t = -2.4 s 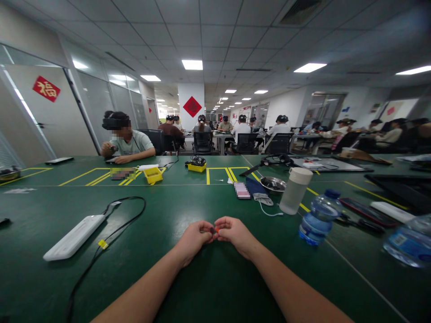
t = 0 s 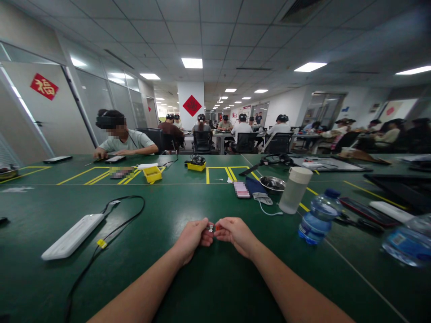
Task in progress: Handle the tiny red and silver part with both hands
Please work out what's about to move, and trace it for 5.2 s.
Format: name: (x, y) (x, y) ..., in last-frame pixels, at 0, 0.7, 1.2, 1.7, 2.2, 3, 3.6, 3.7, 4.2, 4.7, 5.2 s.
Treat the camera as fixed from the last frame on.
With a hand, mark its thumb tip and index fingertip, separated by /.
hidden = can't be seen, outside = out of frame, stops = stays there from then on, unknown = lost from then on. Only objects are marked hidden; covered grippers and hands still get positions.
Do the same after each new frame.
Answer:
left hand: (210, 219)/(215, 228) (213, 230)/(213, 225) (213, 230)/(212, 224) (213, 232)/(214, 227) (212, 238)/(214, 228) (214, 229)/(214, 225) (215, 232)/(213, 228) (215, 232)/(213, 229) (214, 234)/(214, 230) (215, 242)/(218, 229) (215, 228)/(217, 226)
right hand: (219, 220)/(217, 226) (216, 230)/(217, 227) (217, 230)/(216, 226) (219, 232)/(216, 224) (220, 233)/(215, 220) (216, 231)/(217, 228) (215, 234)/(216, 230) (215, 234)/(216, 231) (216, 238)/(215, 233) (216, 248)/(206, 238) (215, 234)/(211, 227)

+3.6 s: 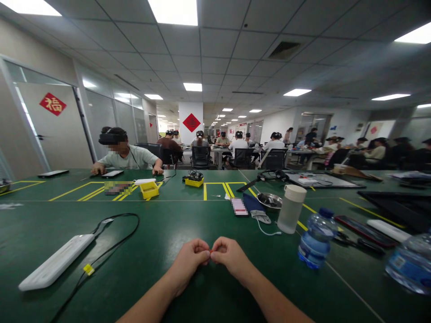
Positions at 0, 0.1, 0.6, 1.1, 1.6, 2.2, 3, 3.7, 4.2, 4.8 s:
tiny red and silver part: (211, 254) (211, 253) (210, 255) (211, 260) (207, 255) (204, 248) hidden hidden hidden hidden
left hand: (211, 255)/(209, 250) (211, 255)/(209, 251) (210, 257)/(210, 252) (211, 267)/(215, 251) (212, 250)/(214, 247) (204, 246)/(206, 243) (210, 252)/(204, 247) (201, 245)/(195, 246) (142, 237)/(137, 238) (175, 238)/(171, 242)
right hand: (212, 256)/(213, 252) (212, 257)/(213, 253) (212, 261)/(211, 256) (213, 274)/(203, 261) (212, 257)/(208, 249) (214, 245)/(211, 235) (214, 244)/(209, 239) (214, 245)/(207, 248) (214, 246)/(208, 251) (213, 245)/(208, 254)

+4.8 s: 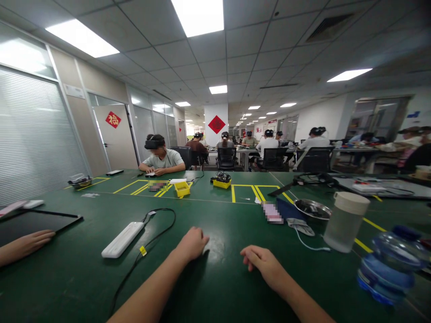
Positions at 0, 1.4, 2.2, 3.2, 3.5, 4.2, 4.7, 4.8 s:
left hand: (207, 236)/(203, 240) (240, 270)/(247, 263) (242, 257)/(242, 249) (240, 257)/(243, 249) (239, 255)/(241, 250) (241, 260)/(242, 251) stops
right hand: (246, 249)/(240, 257) (255, 268)/(252, 269) (248, 259)/(245, 254) (247, 257)/(245, 254) (246, 258)/(246, 256) (246, 254)/(245, 255) (247, 259)/(245, 255) (248, 260)/(245, 254)

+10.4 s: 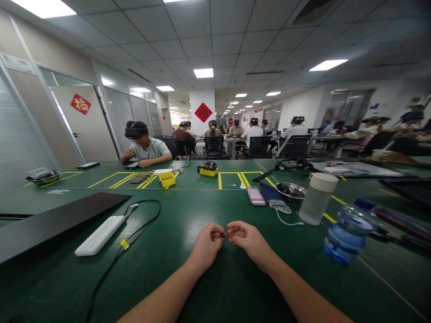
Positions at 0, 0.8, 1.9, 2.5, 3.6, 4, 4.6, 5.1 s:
tiny red and silver part: (230, 234) (229, 233) (228, 233) (225, 235) (227, 240) (225, 253) (222, 250) (220, 247)
left hand: (223, 240)/(224, 234) (224, 240)/(227, 230) (224, 235)/(224, 230) (225, 236)/(225, 232) (229, 242)/(230, 237) (225, 259)/(230, 248) (232, 241)/(237, 238) (225, 234)/(227, 233)
right hand: (233, 238)/(228, 227) (232, 236)/(229, 232) (230, 236)/(230, 229) (230, 238)/(230, 232) (230, 245)/(224, 236) (229, 259)/(222, 256) (231, 245)/(224, 239) (227, 247)/(222, 227)

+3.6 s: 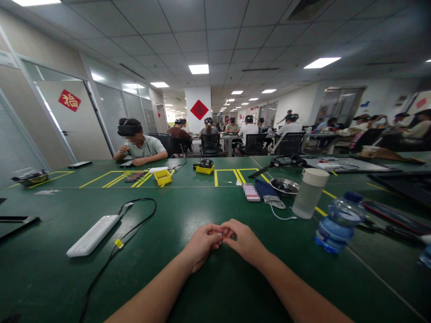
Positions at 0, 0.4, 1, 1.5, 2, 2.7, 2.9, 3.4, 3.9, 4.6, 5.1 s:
tiny red and silver part: (223, 236) (220, 248) (218, 245) (216, 243) hidden hidden hidden hidden (229, 233) (228, 236) (227, 229)
left hand: (224, 237)/(225, 232) (220, 254)/(225, 243) (227, 236)/(232, 233) (220, 230)/(223, 228) (223, 242)/(224, 236) (162, 223)/(158, 226) (134, 227)/(131, 231) (173, 223)/(168, 226) (228, 236)/(233, 237) (225, 240)/(228, 237) (230, 236)/(228, 228)
right hand: (226, 240)/(219, 232) (224, 254)/(218, 251) (227, 240)/(219, 235) (222, 242)/(218, 223) (226, 232)/(222, 228) (229, 229)/(226, 234) (229, 230)/(228, 236) (229, 230)/(227, 235) (234, 234)/(233, 236) (232, 240)/(230, 239) (229, 231)/(228, 229)

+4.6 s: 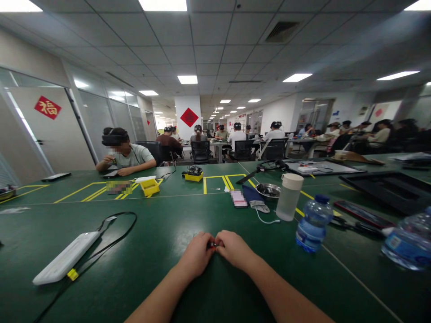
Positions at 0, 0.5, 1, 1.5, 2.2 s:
tiny red and silver part: (214, 244) (213, 237) stops
left hand: (211, 249)/(215, 246) (216, 244)/(214, 237) (212, 235)/(211, 230) (211, 234)/(212, 227) (211, 233)/(215, 231)
right hand: (219, 248)/(217, 247) (215, 239)/(214, 237) (217, 236)/(216, 233) (218, 234)/(217, 229) (217, 236)/(218, 233)

